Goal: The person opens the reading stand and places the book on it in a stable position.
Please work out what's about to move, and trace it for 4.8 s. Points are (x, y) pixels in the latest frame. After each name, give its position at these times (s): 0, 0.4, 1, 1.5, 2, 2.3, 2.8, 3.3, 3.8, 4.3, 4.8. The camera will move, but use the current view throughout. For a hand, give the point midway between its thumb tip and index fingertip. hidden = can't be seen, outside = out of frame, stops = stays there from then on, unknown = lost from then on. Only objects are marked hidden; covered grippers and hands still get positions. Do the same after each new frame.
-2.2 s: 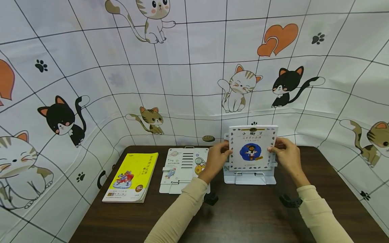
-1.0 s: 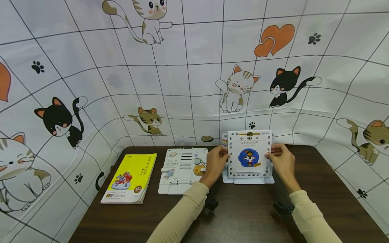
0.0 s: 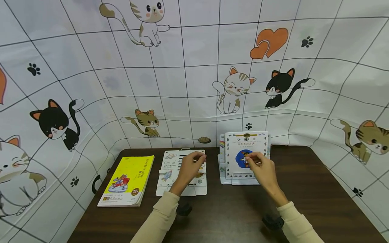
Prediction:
left hand: (203, 156) (182, 162) (168, 178) (167, 190) (167, 191) (167, 191) (167, 192) (167, 192) (162, 186) (159, 166) (161, 163)
right hand: (244, 157) (218, 172) (198, 184) (193, 190) (193, 192) (193, 193) (193, 194) (193, 194) (199, 176) (201, 168) (201, 166)

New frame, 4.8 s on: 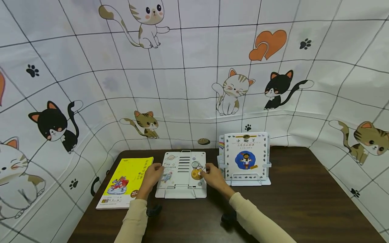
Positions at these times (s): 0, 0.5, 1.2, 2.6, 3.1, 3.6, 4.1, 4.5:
white folding reading stand with space cartoons: (183, 173) (182, 171) (180, 168) (175, 171) (170, 172) (169, 171) (168, 170) (168, 167)
left hand: (160, 165) (159, 164) (157, 160) (155, 154) (159, 147) (168, 143) (161, 146) (163, 165)
right hand: (201, 168) (201, 168) (203, 162) (195, 173) (177, 186) (167, 188) (166, 187) (165, 184)

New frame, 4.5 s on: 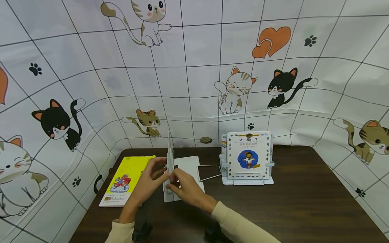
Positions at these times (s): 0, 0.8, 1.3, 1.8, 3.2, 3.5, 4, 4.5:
white folding reading stand with space cartoons: (170, 166) (169, 167) (172, 167) (174, 167) (185, 159) (187, 158) (189, 154) (189, 153)
left hand: (165, 164) (161, 164) (160, 167) (160, 169) (159, 148) (160, 146) (163, 144) (165, 142)
right hand: (167, 183) (177, 159) (183, 135) (184, 135) (202, 141) (204, 140) (206, 138) (199, 144)

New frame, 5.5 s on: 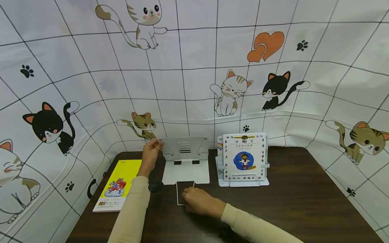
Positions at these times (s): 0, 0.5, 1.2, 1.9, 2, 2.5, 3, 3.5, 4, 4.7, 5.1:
white folding reading stand with space cartoons: (185, 155) (185, 156) (186, 156) (185, 157) (185, 157) (185, 159) (184, 160) (184, 160) (185, 159) (183, 161) (182, 164)
left hand: (161, 144) (162, 144) (162, 144) (161, 146) (160, 147) (160, 151) (160, 151) (159, 151) (157, 151) (157, 158) (161, 168)
right hand: (185, 203) (184, 199) (185, 169) (189, 169) (189, 170) (189, 170) (189, 170) (196, 161) (201, 147) (201, 144) (199, 140)

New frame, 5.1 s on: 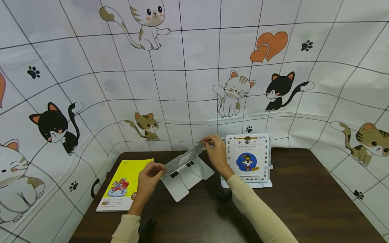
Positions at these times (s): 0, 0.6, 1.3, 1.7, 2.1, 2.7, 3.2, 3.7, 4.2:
left hand: (164, 168) (180, 179) (191, 180) (184, 170) (180, 151) (180, 143) (185, 142) (183, 144) (173, 147)
right hand: (202, 141) (197, 136) (190, 136) (193, 139) (196, 154) (193, 176) (187, 185) (187, 187) (195, 181)

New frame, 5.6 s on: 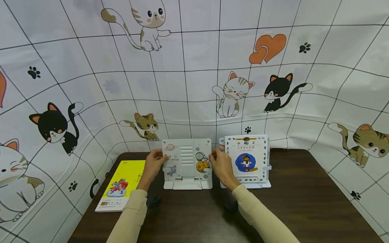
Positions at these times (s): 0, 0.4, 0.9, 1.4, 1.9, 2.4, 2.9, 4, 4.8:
yellow book: (126, 185) (126, 185) (126, 185) (126, 185) (126, 185) (129, 184) (132, 183) (133, 175) (153, 153)
left hand: (165, 153) (163, 153) (152, 159) (137, 163) (121, 173) (114, 180) (114, 180) (114, 169) (134, 150)
right hand: (207, 154) (207, 153) (194, 165) (170, 177) (156, 182) (146, 185) (145, 190) (152, 181) (173, 159)

